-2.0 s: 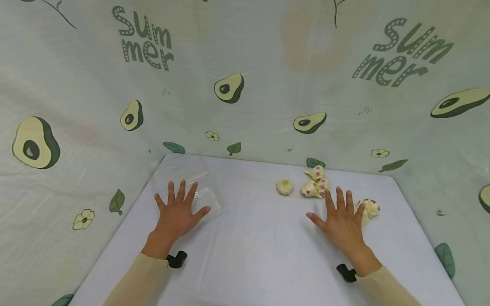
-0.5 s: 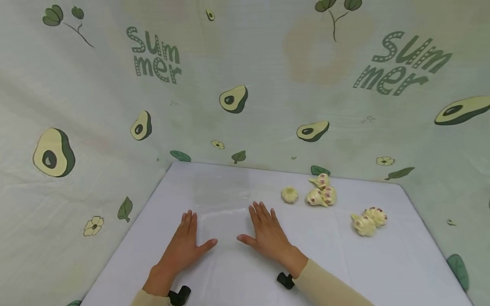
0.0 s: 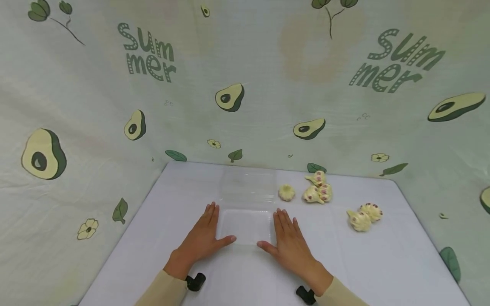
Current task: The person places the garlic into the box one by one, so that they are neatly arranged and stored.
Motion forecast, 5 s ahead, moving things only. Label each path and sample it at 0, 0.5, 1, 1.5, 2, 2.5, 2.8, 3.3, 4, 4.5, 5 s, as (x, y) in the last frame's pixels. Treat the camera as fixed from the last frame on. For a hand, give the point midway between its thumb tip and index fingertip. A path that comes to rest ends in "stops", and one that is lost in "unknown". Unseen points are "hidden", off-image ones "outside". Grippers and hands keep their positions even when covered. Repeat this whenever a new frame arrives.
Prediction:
left hand: (225, 224) (229, 219) (226, 220) (221, 212) stops

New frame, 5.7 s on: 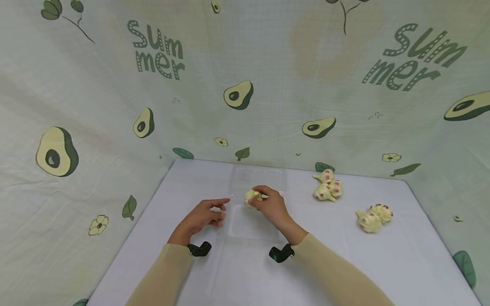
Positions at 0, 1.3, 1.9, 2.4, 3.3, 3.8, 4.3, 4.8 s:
small garlic bulb: (253, 199) (242, 210) stops
right hand: (251, 197) (240, 210) (240, 210) (242, 209) (249, 206) (259, 204) (287, 202) (336, 199)

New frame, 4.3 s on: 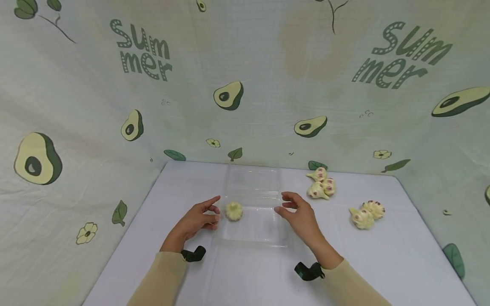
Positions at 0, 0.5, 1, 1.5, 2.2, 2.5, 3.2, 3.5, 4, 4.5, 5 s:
purple-spotted garlic bulb: (362, 218) (362, 218) (362, 218) (362, 216) (358, 213) (357, 213) (348, 208) (343, 211) (331, 212) (319, 209) (299, 201)
right hand: (280, 203) (329, 198) (368, 207) (368, 213) (366, 217) (363, 214) (352, 210) (347, 208) (336, 208) (326, 207) (304, 198)

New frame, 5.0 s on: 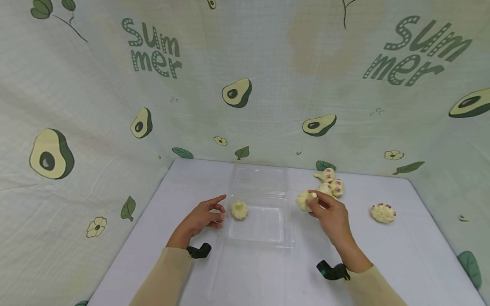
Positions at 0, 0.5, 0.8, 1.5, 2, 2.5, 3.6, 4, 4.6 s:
purple-spotted garlic bulb: (306, 201) (281, 198) (269, 199) (258, 208) stops
right hand: (312, 198) (284, 194) (270, 197) (260, 205) (258, 208) (258, 207) (266, 197) (290, 188) (353, 185)

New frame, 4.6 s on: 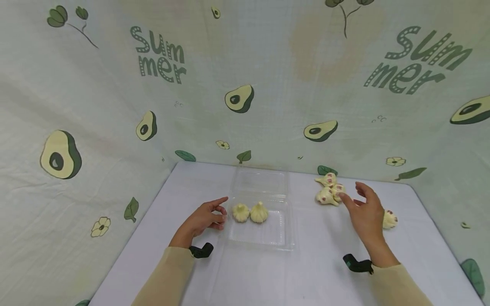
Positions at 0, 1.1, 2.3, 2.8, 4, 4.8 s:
purple-spotted garlic bulb: (389, 219) (386, 219) (382, 215) (377, 213) (358, 215) (333, 214)
right hand: (354, 190) (396, 215) (390, 213) (380, 208) (363, 212) (338, 207)

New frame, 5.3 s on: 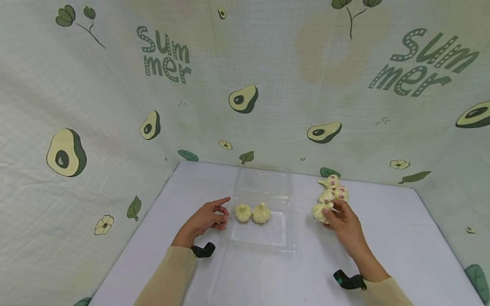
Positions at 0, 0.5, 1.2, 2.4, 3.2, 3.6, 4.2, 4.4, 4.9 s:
purple-spotted garlic bulb: (322, 212) (311, 210) (286, 207) (277, 215) stops
right hand: (330, 208) (317, 207) (291, 205) (280, 213) (280, 216) (281, 215) (280, 213) (280, 212) (294, 201)

